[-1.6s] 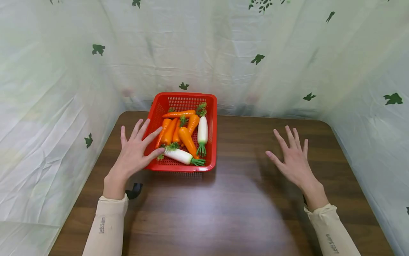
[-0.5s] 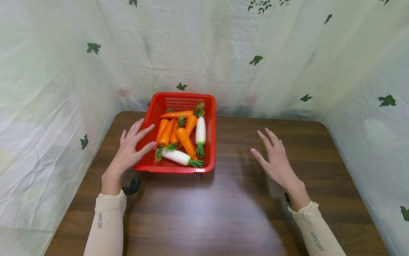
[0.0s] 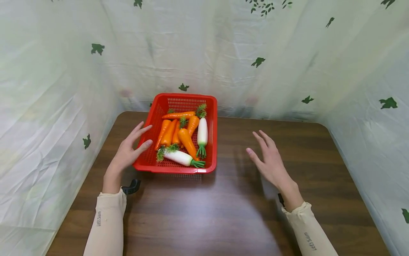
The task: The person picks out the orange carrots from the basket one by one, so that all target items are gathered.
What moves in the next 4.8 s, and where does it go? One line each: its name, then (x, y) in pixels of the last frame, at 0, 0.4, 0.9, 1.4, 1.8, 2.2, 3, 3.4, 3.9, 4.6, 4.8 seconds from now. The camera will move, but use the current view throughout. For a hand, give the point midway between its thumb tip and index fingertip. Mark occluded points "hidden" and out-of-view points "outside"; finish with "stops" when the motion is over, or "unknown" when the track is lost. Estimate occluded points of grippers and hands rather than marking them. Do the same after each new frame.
right hand: (244, 141) (239, 142) (232, 137) (218, 131) (209, 127) (198, 122) (180, 125) (179, 128) (179, 135) (181, 138) (181, 139)

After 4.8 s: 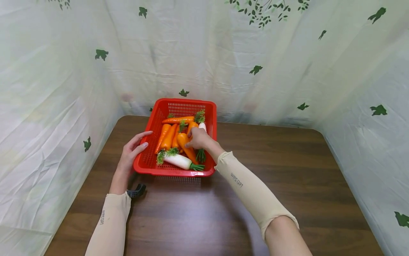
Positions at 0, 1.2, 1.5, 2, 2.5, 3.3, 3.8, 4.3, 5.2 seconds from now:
orange toy carrot: (187, 146) (192, 136) (197, 134) (208, 130) (229, 132) (238, 144) (241, 145) stops
right hand: (181, 142) (187, 130) (191, 128) (202, 124) (222, 126) (232, 139) (234, 140) (237, 130) (207, 118)

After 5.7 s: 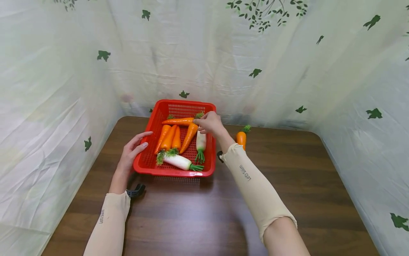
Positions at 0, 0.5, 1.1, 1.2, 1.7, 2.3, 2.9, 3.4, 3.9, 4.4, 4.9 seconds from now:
orange toy carrot: (168, 139) (168, 139) (168, 139) (168, 139) (163, 141) (166, 134) (174, 128) (183, 126) (198, 127) (219, 130) (237, 133)
right hand: (191, 124) (174, 128) (163, 135) (162, 135) (158, 138) (160, 135) (169, 129) (178, 126) (194, 128) (215, 131) (234, 135)

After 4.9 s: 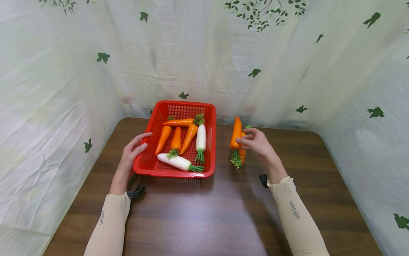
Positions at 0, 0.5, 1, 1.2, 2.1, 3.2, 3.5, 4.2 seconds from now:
orange toy carrot: (236, 134) (251, 139) (254, 148) stops
right hand: (234, 135) (249, 140) (250, 149) (250, 151) (242, 135) (209, 124) (203, 122) (183, 126)

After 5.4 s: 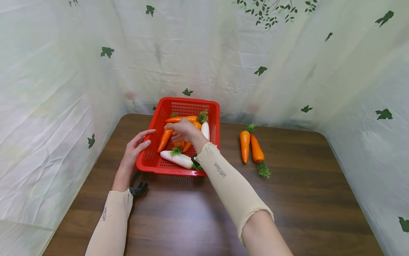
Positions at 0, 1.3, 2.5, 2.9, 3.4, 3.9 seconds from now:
orange toy carrot: (166, 137) (163, 138) (165, 142) (169, 144) (177, 137) (199, 128)
right hand: (164, 127) (155, 140) (159, 146) (162, 152) (173, 141) (194, 135)

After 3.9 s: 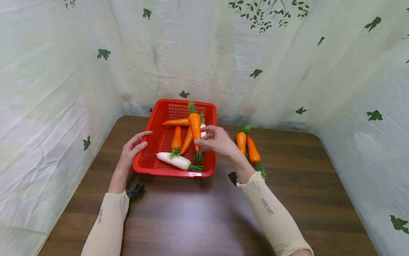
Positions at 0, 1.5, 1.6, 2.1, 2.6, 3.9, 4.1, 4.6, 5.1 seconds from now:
orange toy carrot: (196, 129) (264, 141) (264, 143) (263, 145) (258, 145) stops
right hand: (191, 137) (258, 148) (258, 149) (258, 153) (258, 153) (238, 133) (231, 131) (212, 126) (193, 125)

